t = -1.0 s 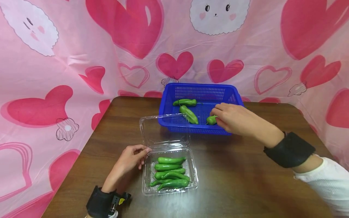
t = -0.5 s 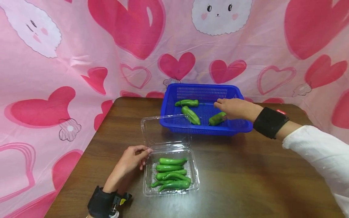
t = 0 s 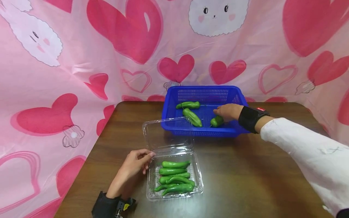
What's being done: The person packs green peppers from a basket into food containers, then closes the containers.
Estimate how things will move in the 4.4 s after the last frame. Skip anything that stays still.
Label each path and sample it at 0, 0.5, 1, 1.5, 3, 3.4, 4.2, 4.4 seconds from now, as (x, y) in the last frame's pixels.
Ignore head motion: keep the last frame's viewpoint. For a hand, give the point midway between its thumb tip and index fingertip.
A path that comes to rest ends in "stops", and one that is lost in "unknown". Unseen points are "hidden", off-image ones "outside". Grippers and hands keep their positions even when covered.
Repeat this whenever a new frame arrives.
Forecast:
green pepper: (217, 122) (214, 121) (215, 121) (215, 121) (226, 116) (224, 125) (202, 150) (195, 154)

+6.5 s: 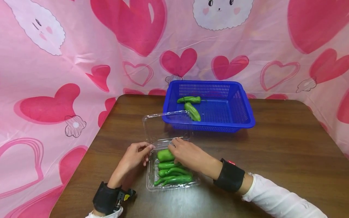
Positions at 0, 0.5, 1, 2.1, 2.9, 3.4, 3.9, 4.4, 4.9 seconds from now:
green pepper: (167, 155) (170, 153) (174, 149) stops
green pepper: (193, 111) (193, 111) (193, 111) (193, 111) (191, 110) (189, 111) (190, 108) (194, 103) (200, 103)
right hand: (172, 158) (177, 154) (184, 144) (198, 103) (191, 110) (193, 118) (194, 111) (197, 105) (203, 105)

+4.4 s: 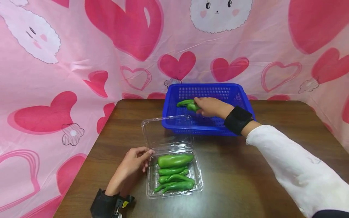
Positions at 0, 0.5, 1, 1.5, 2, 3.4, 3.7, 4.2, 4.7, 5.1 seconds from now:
green pepper: (194, 107) (200, 108) (209, 111) (202, 139) (181, 168) (172, 171) (172, 171) (177, 171) stops
right hand: (197, 109) (203, 110) (212, 114) (204, 141) (184, 171) (173, 173) (174, 168) (193, 95) (194, 99) (195, 101)

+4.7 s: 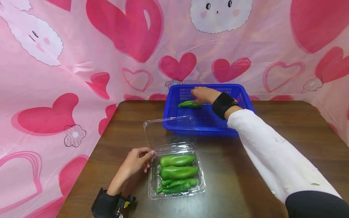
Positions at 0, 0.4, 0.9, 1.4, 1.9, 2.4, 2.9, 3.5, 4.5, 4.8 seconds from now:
green pepper: (190, 104) (189, 103) (188, 104) (188, 105) (190, 105) (192, 102) (200, 101) (207, 104) (187, 153) (181, 167)
right hand: (195, 100) (196, 102) (195, 104) (196, 105) (199, 108) (200, 107) (206, 107) (212, 111) (193, 163) (185, 176)

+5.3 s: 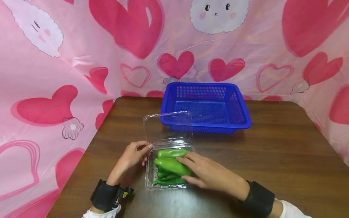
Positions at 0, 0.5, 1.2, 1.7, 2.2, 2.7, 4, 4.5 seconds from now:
green pepper: (173, 167) (168, 168) (165, 175) (167, 175) (170, 175) stops
clear plastic clamshell container: (170, 156) (170, 156) (170, 156) (170, 156) (170, 156) (171, 157) (173, 167) (174, 166)
left hand: (152, 148) (152, 148) (152, 148) (152, 148) (152, 148) (151, 148) (144, 173) (149, 178)
right hand: (179, 171) (176, 172) (169, 176) (174, 164) (194, 123) (191, 117) (197, 166) (201, 174)

